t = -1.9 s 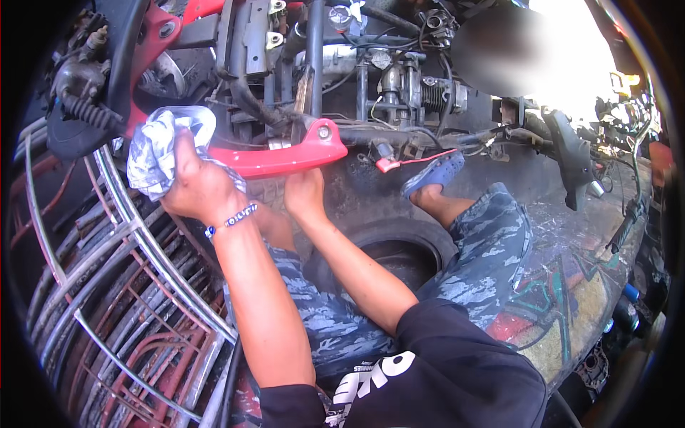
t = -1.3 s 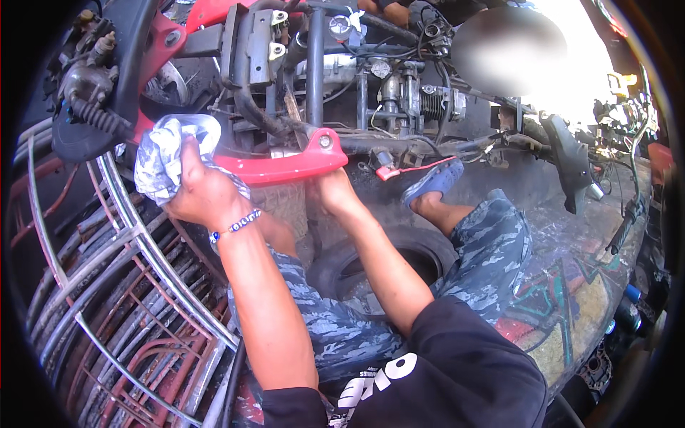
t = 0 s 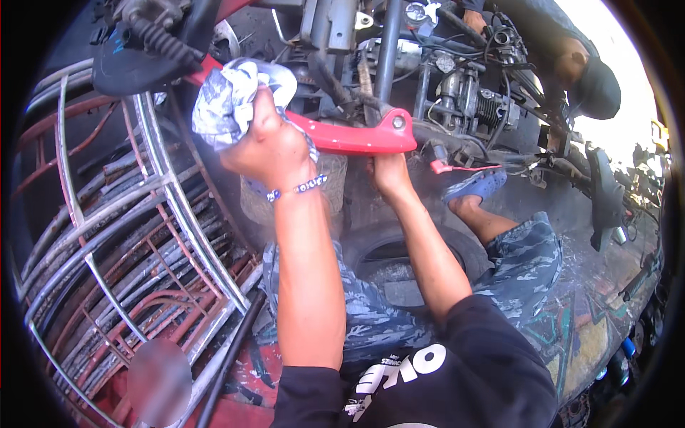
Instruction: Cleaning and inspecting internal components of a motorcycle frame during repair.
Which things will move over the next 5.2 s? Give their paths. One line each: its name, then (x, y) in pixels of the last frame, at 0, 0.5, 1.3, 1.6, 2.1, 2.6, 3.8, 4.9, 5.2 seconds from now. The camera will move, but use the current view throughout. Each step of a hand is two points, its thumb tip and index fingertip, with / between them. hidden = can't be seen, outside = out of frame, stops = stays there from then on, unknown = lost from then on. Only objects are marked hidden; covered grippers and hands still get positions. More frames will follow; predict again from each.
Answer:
crumpled white-gray rag with clear plastic cup: (238, 101) (239, 107) (243, 108) (244, 113) (242, 113) (241, 109) (236, 115) (240, 108) (240, 106)
right hand: (374, 138)/(364, 151) (371, 140)/(367, 137) (378, 139)/(377, 134) (380, 142)/(378, 140) (375, 153)/(377, 137) (377, 148)/(372, 144) (364, 137)/(362, 131) (372, 143)/(374, 129) (392, 153)/(385, 133)

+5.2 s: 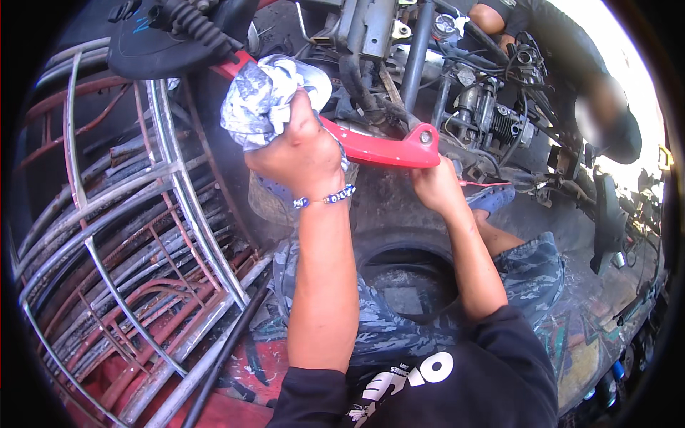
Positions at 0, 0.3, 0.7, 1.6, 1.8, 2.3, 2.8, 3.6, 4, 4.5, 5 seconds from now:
crumpled white-gray rag with clear plastic cup: (270, 97) (274, 98) (275, 98) (263, 98) (265, 94) (265, 94) (259, 94) (241, 107) (387, 44) hidden hidden
long flat metal bar: (394, 96) (394, 95) (387, 97) (391, 92) (388, 87) (388, 86) (381, 86) (522, 105) (554, 108) (576, 115) (568, 89)
left hand: (292, 87)/(278, 75) (295, 87)/(285, 77) (294, 89)/(284, 79) (289, 87)/(275, 75) (288, 84)/(274, 72) (291, 85)/(282, 73) (284, 86)/(277, 77) (256, 98)/(239, 85) (392, 73)/(385, 42) (361, 111)/(349, 96) (391, 107)/(379, 95)
right hand: (413, 161)/(407, 140) (404, 157)/(403, 149) (398, 147)/(400, 134) (394, 157)/(391, 149) (390, 152)/(387, 143) (395, 152)/(394, 139) (396, 150)/(394, 127) (516, 157)/(519, 124) (547, 155)/(547, 120) (565, 153)/(567, 122) (553, 149)/(544, 117)

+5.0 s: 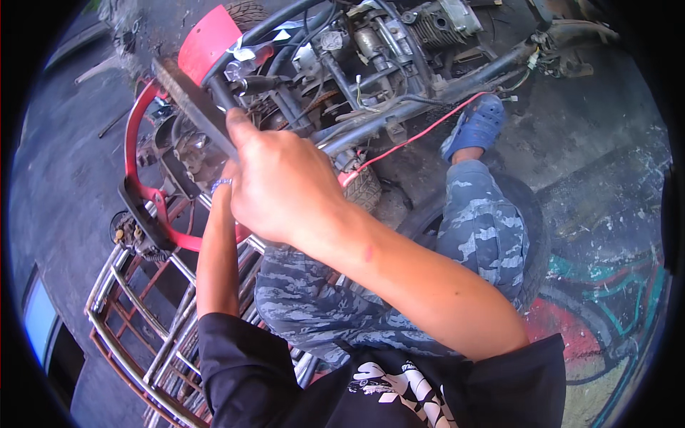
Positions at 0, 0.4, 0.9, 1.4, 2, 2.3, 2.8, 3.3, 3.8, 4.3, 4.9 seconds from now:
crumpled white-gray rag with clear plastic cup: hidden hidden (240, 163) (310, 216) (368, 234) (369, 236) (360, 236) (357, 236) (353, 240) (354, 247) (354, 249)
long flat metal bar: (197, 107) (188, 99) (221, 32) (261, 46) (313, 188) (288, 178) (283, 178) (280, 182) (288, 173) (284, 166) (279, 181)
left hand: (264, 168)/(260, 161) (269, 162)/(269, 153) (234, 168)/(239, 149) (296, 225)/(298, 201) (354, 246)/(356, 240) (359, 247)/(365, 241) (350, 249)/(357, 244) (348, 250)/(350, 242) (347, 256)/(346, 246) (347, 258)/(345, 249) (345, 259)/(347, 253)
right hand: (246, 173)/(251, 121) (242, 169)/(247, 112) (261, 98)/(262, 51) (265, 74)/(274, 61) (338, 195)/(332, 178) (311, 179)/(302, 165) (292, 166)/(300, 149) (294, 164)/(297, 149) (295, 159)/(303, 141) (289, 159)/(299, 139) (291, 170)/(298, 153)

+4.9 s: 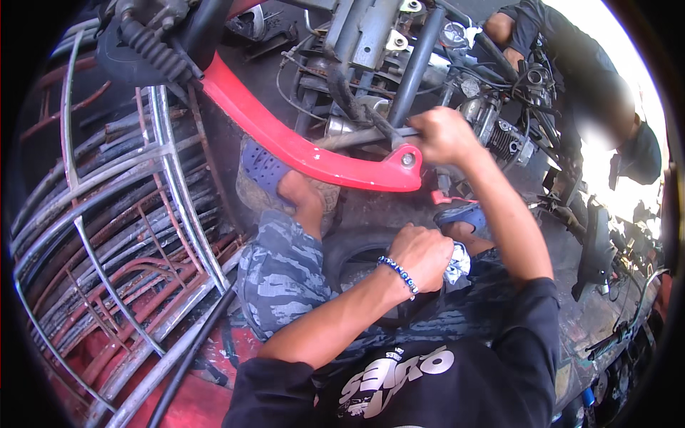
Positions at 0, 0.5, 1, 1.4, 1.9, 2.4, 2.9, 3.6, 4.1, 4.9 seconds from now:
crumpled white-gray rag with clear plastic cup: (457, 264) (445, 249) (354, 182) (366, 151) (424, 190) (407, 185) (405, 186) (411, 196) (406, 205) (410, 206)
long flat metal bar: (364, 136) (473, 162) (495, 116) (490, 124) (478, 125) (440, 133) (435, 140) (440, 138) (434, 139) (429, 140)
left hand: (429, 269)/(430, 263) (420, 254)/(420, 247) (361, 167)/(346, 154) (388, 144)/(370, 134) (410, 198)/(408, 181) (399, 197)/(400, 171) (394, 196)/(398, 165) (402, 202)/(406, 174) (400, 210)/(402, 184) (403, 211)/(405, 185)
right hand: (407, 146)/(425, 139) (499, 187)/(520, 190) (507, 164)/(511, 180) (505, 170)/(513, 183) (496, 167)/(504, 175) (457, 169)/(469, 181) (456, 175)/(463, 181) (456, 175)/(465, 178) (451, 176)/(459, 176) (450, 176)/(456, 175)

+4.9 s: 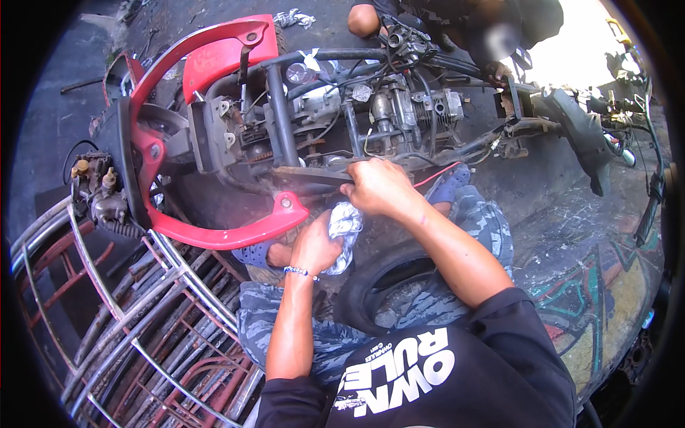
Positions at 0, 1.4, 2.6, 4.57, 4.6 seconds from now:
long flat metal bar: (312, 175) (312, 178) (315, 180) (342, 120) (342, 121)
left hand: (339, 236)/(333, 215) (343, 236)/(337, 214) (343, 238)/(337, 215) (339, 244)/(338, 229) (340, 244)/(339, 229)
right hand: (346, 189)/(358, 183) (346, 197)/(360, 186) (347, 196)/(363, 187) (372, 149)/(387, 144) (373, 150)/(388, 145)

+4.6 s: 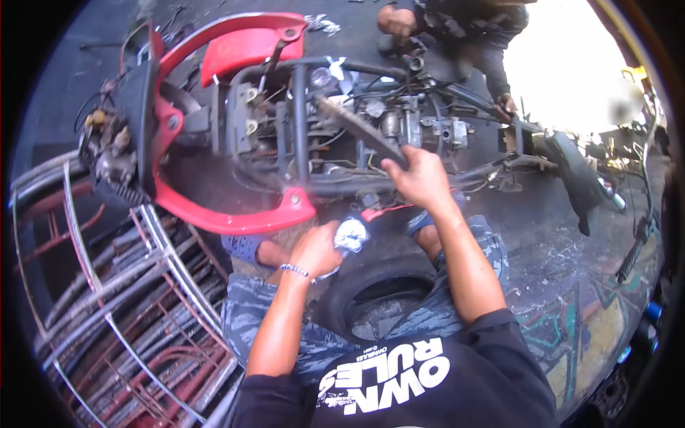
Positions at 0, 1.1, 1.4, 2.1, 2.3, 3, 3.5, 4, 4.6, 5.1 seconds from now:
crumpled white-gray rag with clear plastic cup: (350, 236) (222, 203) (224, 195) (197, 208) stops
long flat metal bar: (362, 129) (362, 116) (358, 126) (358, 146) (359, 147) (357, 152) (364, 157) stops
left hand: (337, 248)/(337, 232) (236, 222)/(224, 194) (243, 210)/(210, 186) (201, 200)/(176, 200) (196, 203)/(181, 197) (193, 200)/(187, 194) stops
right hand: (386, 162)/(400, 160) (389, 151)/(400, 152) (387, 161)/(397, 160) (387, 179)/(398, 179) (386, 181)/(397, 181) (386, 184)/(394, 184) (393, 188)/(403, 188) stops

